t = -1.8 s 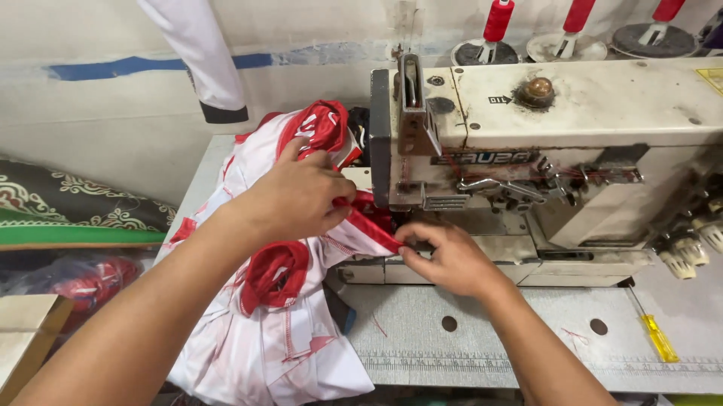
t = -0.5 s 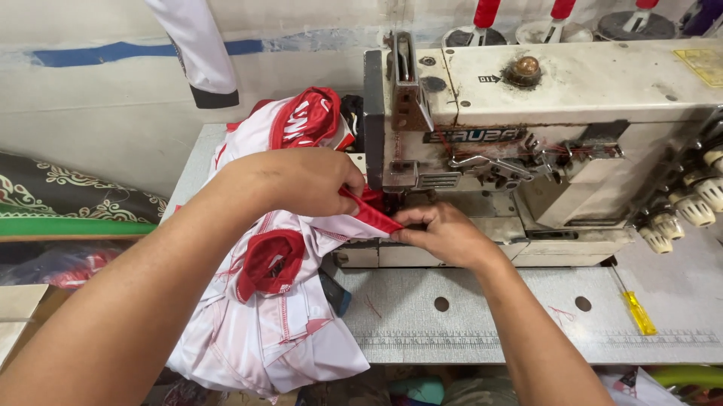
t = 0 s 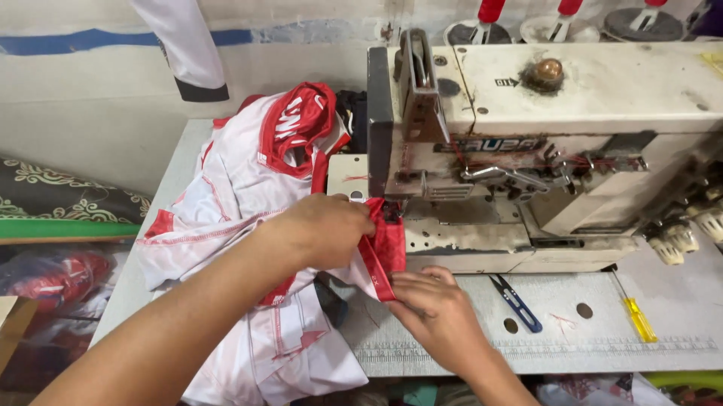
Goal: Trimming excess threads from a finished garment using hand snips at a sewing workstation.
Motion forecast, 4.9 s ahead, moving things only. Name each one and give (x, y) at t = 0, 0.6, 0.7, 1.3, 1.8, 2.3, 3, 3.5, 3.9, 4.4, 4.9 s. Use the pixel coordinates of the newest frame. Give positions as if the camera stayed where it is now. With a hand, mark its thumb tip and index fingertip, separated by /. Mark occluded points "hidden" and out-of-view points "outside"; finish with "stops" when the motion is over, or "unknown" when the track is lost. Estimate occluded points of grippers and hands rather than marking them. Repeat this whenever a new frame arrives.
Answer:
left hand: (348, 247)/(364, 249) (353, 225)/(358, 225) (352, 218)/(355, 222) (355, 213)/(354, 218) (356, 263)/(364, 269) (338, 217)/(356, 222) (368, 225)/(364, 237) (348, 239)/(364, 238) (335, 216)/(353, 203) (341, 212)/(347, 203) (371, 266)/(366, 273)
right hand: (386, 304)/(381, 297) (390, 285)/(384, 273) (391, 279)/(385, 268) (392, 252)/(390, 247) (386, 310)/(384, 303) (388, 286)/(385, 277) (390, 251)/(386, 246) (387, 296)/(382, 289) (386, 268)/(379, 262) (387, 253)/(384, 249) (384, 284)/(383, 275)

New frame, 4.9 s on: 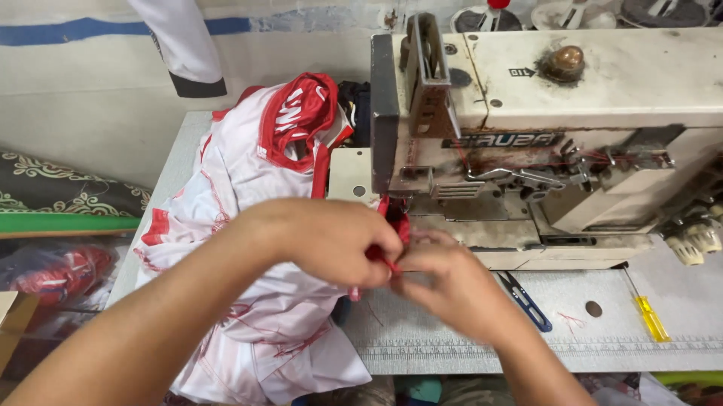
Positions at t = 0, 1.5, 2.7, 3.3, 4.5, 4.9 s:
white jersey with red trim: (271, 288) (269, 287) (274, 280) (270, 283) (266, 286) (251, 282)
blue thread snips: (525, 302) (525, 302) (525, 302) (523, 300) (400, 223) (442, 236)
left hand: (375, 268)/(370, 276) (372, 263)/(359, 266) (347, 234)/(350, 221) (347, 238)/(360, 223) (347, 215)/(356, 201) (371, 284)/(370, 284)
right hand: (389, 286)/(387, 276) (387, 276)/(407, 281) (436, 278)/(427, 245) (528, 309)/(521, 293) (394, 230)/(397, 226) (435, 245)/(440, 236)

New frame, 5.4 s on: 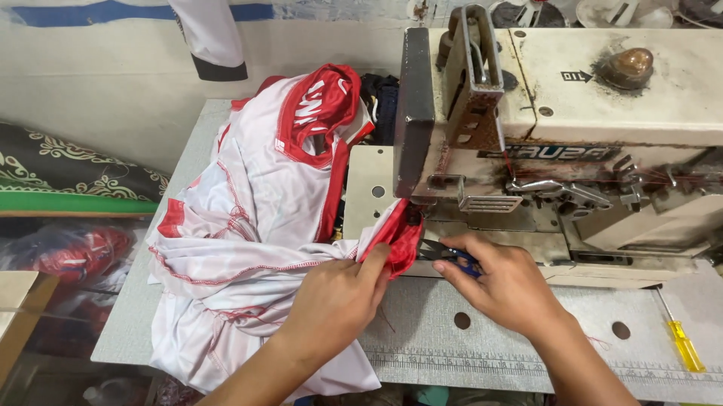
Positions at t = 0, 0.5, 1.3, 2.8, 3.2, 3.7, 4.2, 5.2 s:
blue thread snips: (450, 256) (447, 258) (431, 256) (427, 251) (434, 261) (443, 261) (484, 346) (481, 353)
left hand: (384, 273)/(383, 249) (385, 257)/(387, 245) (378, 257)/(390, 239) (380, 248)/(391, 240) (377, 246)/(391, 239) (373, 250)/(389, 238) (250, 354)/(262, 365) (354, 344)/(359, 341)
right hand: (440, 271)/(445, 245) (435, 271)/(438, 250) (421, 266)/(424, 252) (420, 260)/(421, 247) (429, 272)/(429, 260) (431, 272)/(431, 264) (468, 357)/(466, 330) (411, 301)/(407, 295)

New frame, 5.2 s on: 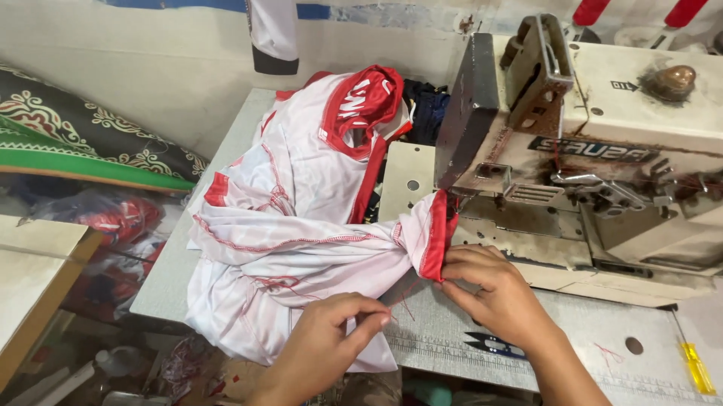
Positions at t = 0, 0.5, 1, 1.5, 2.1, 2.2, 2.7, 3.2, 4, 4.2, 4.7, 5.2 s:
white jersey with red trim: (294, 265) (297, 267) (297, 270) (298, 271) (297, 268) (297, 268) (297, 268) (297, 268) (321, 263) (304, 261) (306, 260) (306, 254)
blue thread snips: (497, 346) (497, 346) (497, 346) (497, 346) (501, 350) (501, 344) (442, 302) (435, 319) (476, 335) stops
left hand: (385, 318)/(388, 317) (362, 358)/(358, 348) (420, 291)/(422, 284) (411, 305)/(413, 309) (400, 323)/(400, 328) (400, 322)/(400, 328) (399, 320)/(399, 326) (390, 358)/(399, 365) (447, 233)/(453, 224) (404, 263)/(398, 188) (365, 235)/(420, 205) (425, 251)/(434, 252)
right hand: (439, 287)/(435, 281) (440, 285)/(436, 280) (441, 284)/(438, 280) (440, 286)/(437, 280) (501, 363)/(496, 336) (505, 353)/(501, 338) (436, 315)/(445, 293) (433, 333)/(438, 311) (451, 241)/(441, 208) (445, 234)/(446, 233) (438, 293)/(442, 292) (461, 293)/(454, 281)

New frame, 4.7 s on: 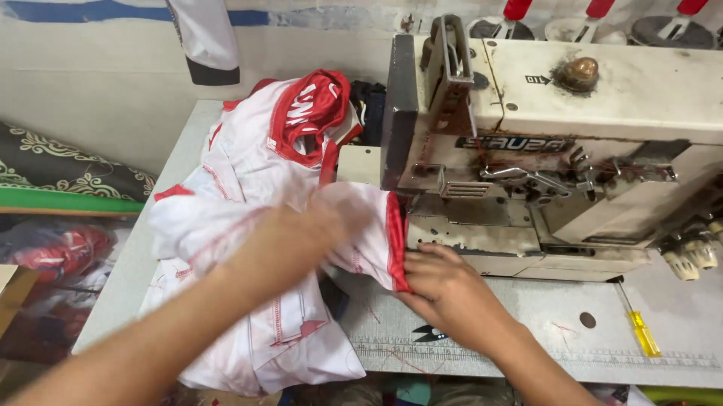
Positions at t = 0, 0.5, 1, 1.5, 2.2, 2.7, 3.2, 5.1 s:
white jersey with red trim: (260, 276) (256, 271) (257, 263) (260, 265) (259, 267) (254, 266) (254, 268) (246, 264)
left hand: (319, 243)/(370, 208) (378, 254)/(388, 254) (378, 249)/(389, 234) (374, 243)/(386, 235) (373, 235)/(382, 214) (370, 221)/(383, 203) (390, 270)/(385, 251) (385, 195)/(382, 167)
right hand: (395, 294)/(400, 292) (416, 292)/(408, 281) (412, 276)/(404, 266) (423, 278)/(415, 264) (402, 269)/(399, 263) (399, 261)/(394, 249) (406, 262)/(401, 256) unknown

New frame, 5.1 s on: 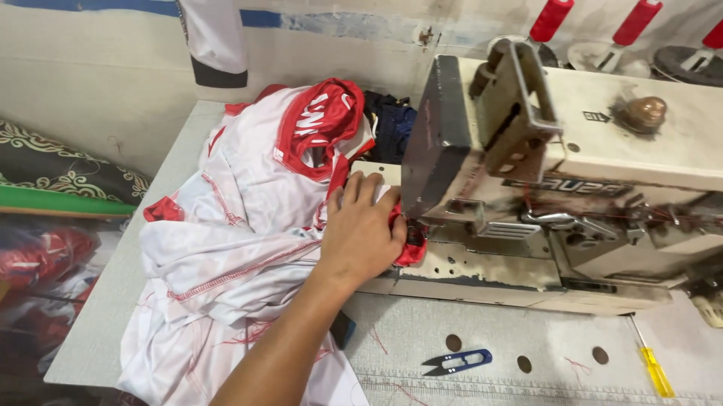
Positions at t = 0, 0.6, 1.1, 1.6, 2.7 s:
white jersey with red trim: (243, 288) (253, 249) (231, 300) (229, 321) (226, 318)
blue thread snips: (459, 362) (459, 362) (459, 362) (437, 345) (384, 334)
left hand: (399, 220)/(396, 188) (365, 150)/(366, 148) (296, 319)/(309, 290) (336, 377)/(345, 374) (335, 382)/(346, 372)

